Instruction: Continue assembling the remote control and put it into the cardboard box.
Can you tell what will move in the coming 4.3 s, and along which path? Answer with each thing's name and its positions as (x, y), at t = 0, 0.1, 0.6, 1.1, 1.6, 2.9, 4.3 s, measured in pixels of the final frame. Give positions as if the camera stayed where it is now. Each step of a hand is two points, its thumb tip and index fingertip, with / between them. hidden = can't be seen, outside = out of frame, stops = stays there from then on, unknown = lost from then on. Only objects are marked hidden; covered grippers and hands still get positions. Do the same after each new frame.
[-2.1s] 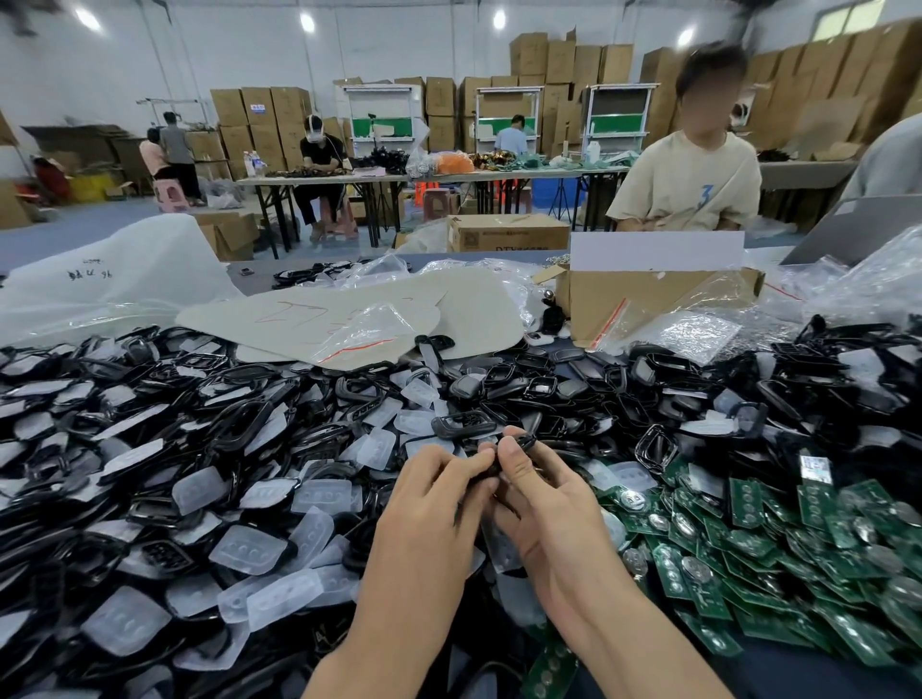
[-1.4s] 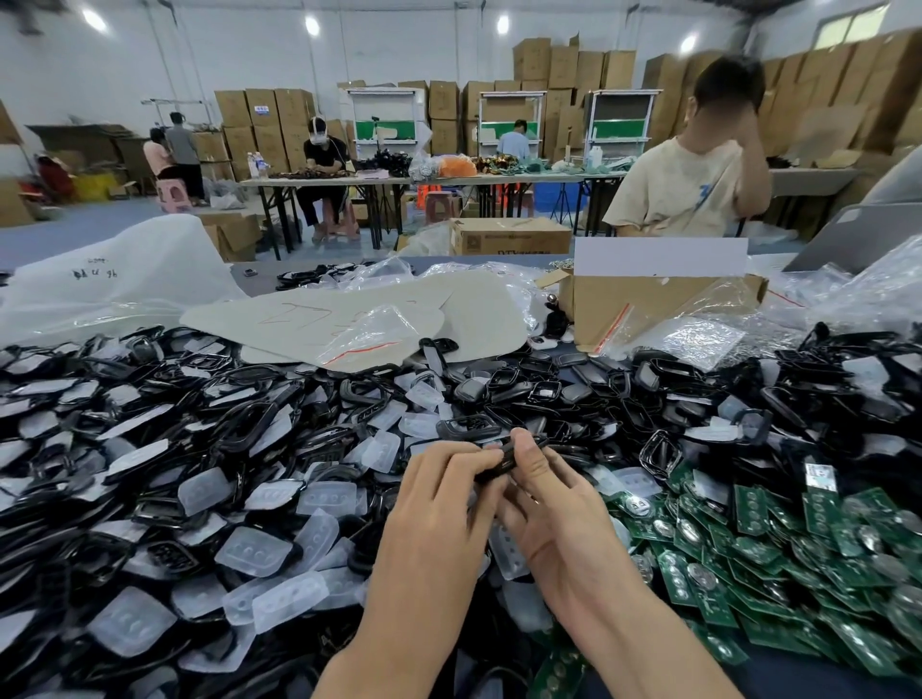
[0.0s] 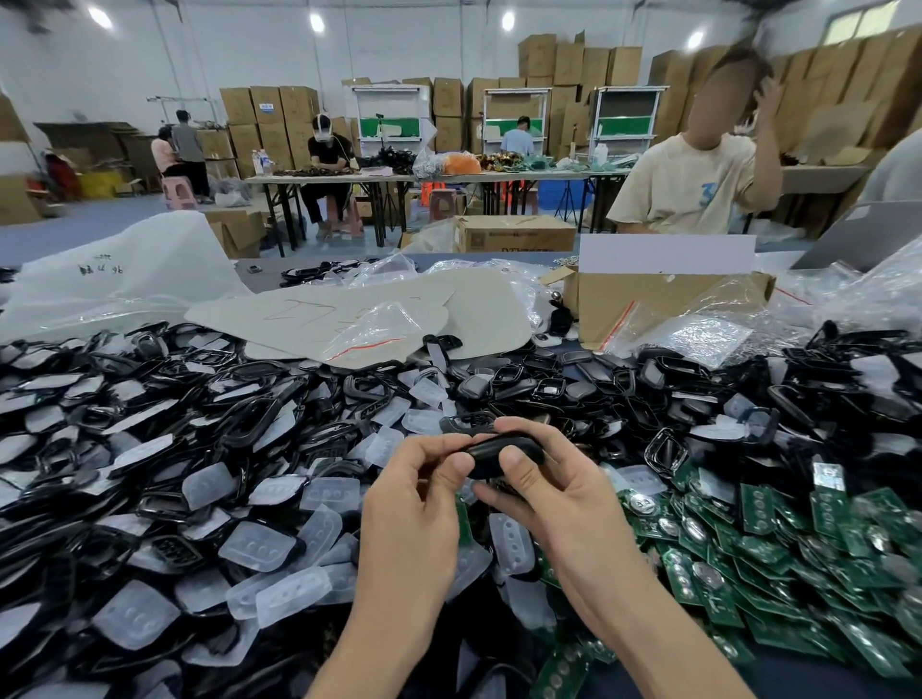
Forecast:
assembled black remote control: (498, 454) (498, 456) (488, 453) (491, 448) (485, 457) (458, 458) (503, 453)
left hand: (456, 451)/(473, 446) (451, 455)/(471, 449) (473, 453)/(488, 437) (489, 464)/(497, 436) (481, 466)/(501, 444) (442, 433)/(450, 424) (471, 466)/(497, 427)
right hand: (505, 448)/(491, 429) (502, 450)/(490, 434) (502, 443)/(486, 423) (532, 426)/(486, 410) (511, 443)/(474, 415) (464, 480)/(461, 462) (523, 434)/(466, 433)

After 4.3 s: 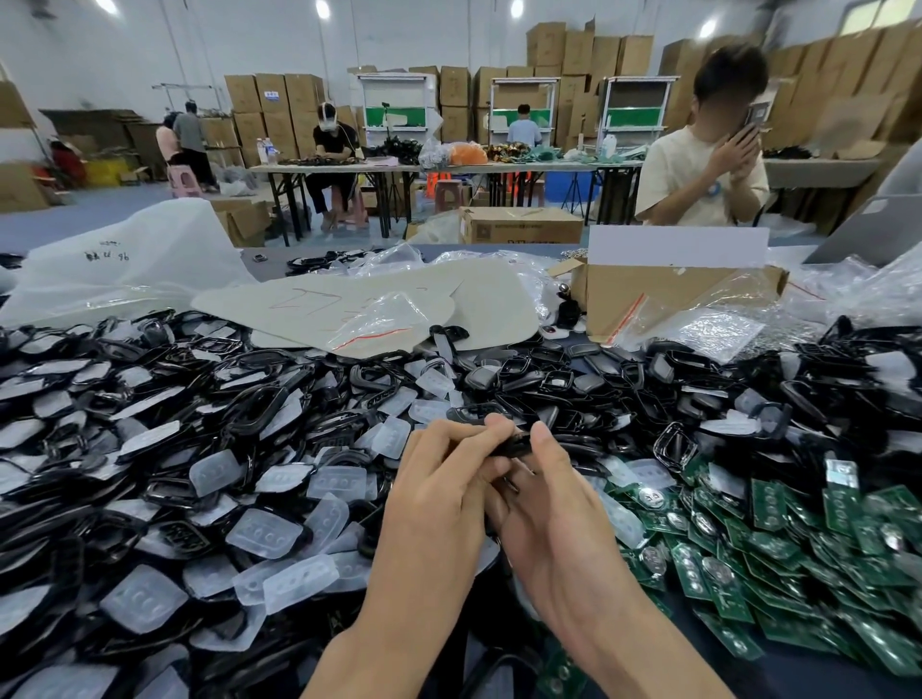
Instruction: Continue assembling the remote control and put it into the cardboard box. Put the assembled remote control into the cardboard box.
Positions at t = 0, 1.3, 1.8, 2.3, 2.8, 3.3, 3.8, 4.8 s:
assembled black remote control: (511, 444) outside hidden hidden hidden hidden hidden hidden
left hand: (480, 456)/(506, 417) outside unknown
right hand: (533, 424)/(475, 423) outside unknown

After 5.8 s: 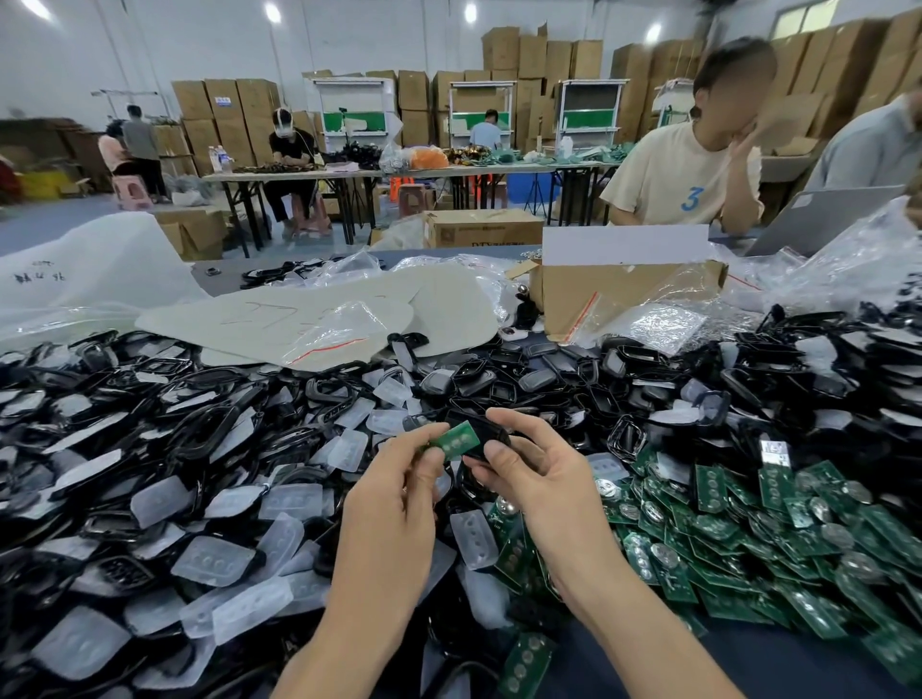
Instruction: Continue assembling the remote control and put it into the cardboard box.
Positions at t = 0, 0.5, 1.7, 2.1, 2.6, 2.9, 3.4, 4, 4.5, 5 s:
green circuit board: (455, 441) (460, 450) (447, 451) (448, 449) (449, 447) (462, 450) (457, 452) (466, 454) (517, 441) (511, 414)
black remote back shell: (483, 437) (467, 437) (456, 439) (453, 442) (450, 442) (462, 445) (458, 448) (467, 451) (512, 448) (508, 422)
left hand: (436, 449)/(453, 431) (436, 450)/(443, 436) (435, 449)/(425, 440) (434, 448)/(418, 429) (433, 442)/(431, 446) (447, 449)/(440, 449) (445, 450)/(438, 445) (423, 450)/(443, 413) (381, 454)/(390, 453) (381, 469)/(392, 470)
right hand: (487, 446)/(486, 416) (480, 451)/(469, 422) (465, 455)/(459, 424) (466, 456)/(458, 427) (468, 452)/(458, 424) (463, 457)/(466, 436) (459, 458)/(462, 442) (450, 466)/(447, 465) (499, 439)/(494, 426) (496, 411)/(498, 379)

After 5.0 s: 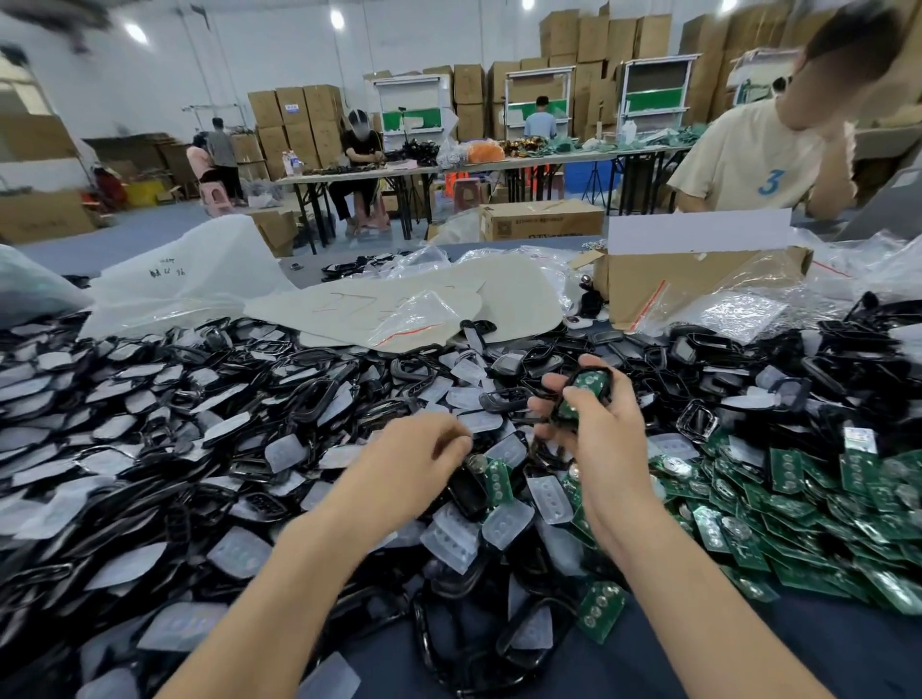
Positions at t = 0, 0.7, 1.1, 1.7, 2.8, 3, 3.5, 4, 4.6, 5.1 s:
green circuit board: (585, 391) (592, 411) (564, 421) (561, 421) hidden hidden (574, 456) (570, 434) (563, 437) (559, 439)
black remote back shell: (582, 398) (591, 417) (562, 426) (561, 424) hidden hidden (573, 459) (567, 436) (557, 452) (555, 446)
black remote front cover with gray button pad: hidden (491, 405) (516, 417) (525, 416) (510, 415) (505, 414) (508, 416) (506, 403) (529, 418) (516, 404)
left hand: (466, 435)/(474, 438) (488, 397)/(485, 399) (509, 409)/(507, 407) (521, 426)/(522, 407) (473, 417)/(475, 413) (472, 418)/(472, 415) (473, 419)/(471, 413) (500, 418)/(495, 412) (525, 434)/(526, 429) (510, 417)/(509, 416)
right hand: (571, 388)/(573, 358) (575, 408)/(571, 381) (527, 393)/(524, 393) (526, 398)/(529, 383) (532, 416)/(530, 419) (531, 415)/(528, 425) (540, 417)/(549, 424) (518, 406)/(518, 392) (536, 390)/(528, 390) (565, 371)/(516, 390)

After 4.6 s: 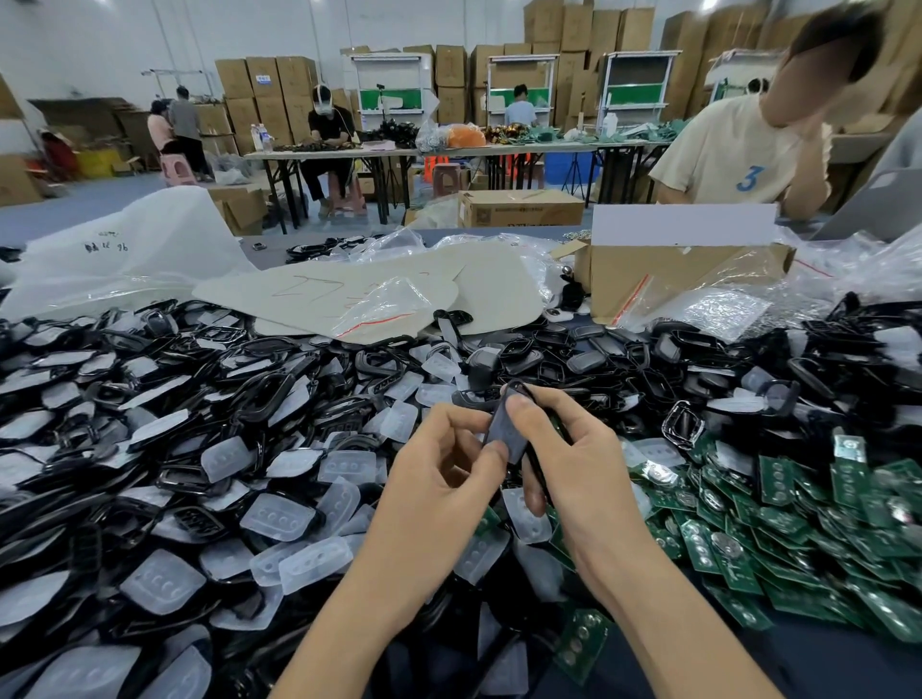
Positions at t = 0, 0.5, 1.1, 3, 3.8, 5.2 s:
green circuit board: (547, 450) (541, 451) hidden (357, 269) (243, 345) hidden
black remote back shell: (537, 464) (536, 459) (535, 463) (353, 282) (241, 352) (506, 426)
black remote front cover with gray button pad: (507, 425) (493, 408) (496, 416) hidden hidden hidden
left hand: (503, 443)/(504, 439) (486, 423)/(485, 422) (489, 428)/(489, 429) (379, 383)/(381, 391) (15, 356)/(11, 369) (478, 384)/(484, 389)
right hand: (516, 392)/(507, 392) (550, 373)/(494, 393) (512, 394)/(504, 394) (344, 250)/(330, 219) (235, 327)/(212, 312) (477, 368)/(466, 370)

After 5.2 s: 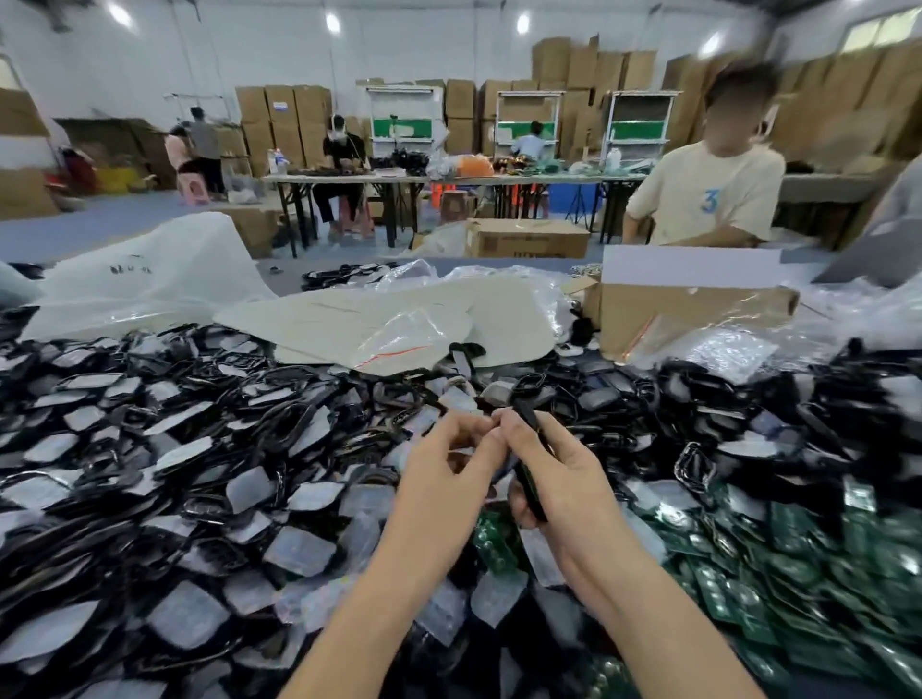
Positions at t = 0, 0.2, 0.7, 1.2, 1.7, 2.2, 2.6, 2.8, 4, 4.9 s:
green circuit board: hidden hidden hidden hidden (573, 465) (576, 477) (569, 479) (563, 495) (550, 461) (553, 450)
black remote back shell: (530, 468) (560, 480) (557, 493) (557, 485) (568, 470) (575, 480) (568, 481) (560, 499) (547, 468) (553, 454)
black remote front cover with gray button pad: (503, 440) (530, 451) (521, 462) (520, 464) (520, 464) (522, 469) (517, 472) (496, 450) (473, 440) (474, 438)
left hand: (503, 425)/(509, 431) (532, 459)/(540, 438) (513, 461)/(531, 442) (512, 459)/(526, 442) (511, 469)/(527, 445) (522, 483)/(532, 450) (520, 486)/(524, 457) (497, 466)/(500, 449) (481, 453)/(472, 430) (481, 453)/(468, 424)
right hand: (503, 411)/(491, 411) (536, 421)/(525, 429) (533, 438)/(523, 446) (525, 447)/(521, 447) (533, 441)/(525, 448) (535, 448)/(522, 446) (522, 452)/(510, 452) (555, 427)/(531, 422) (535, 451)/(531, 423) (533, 454)/(524, 434)

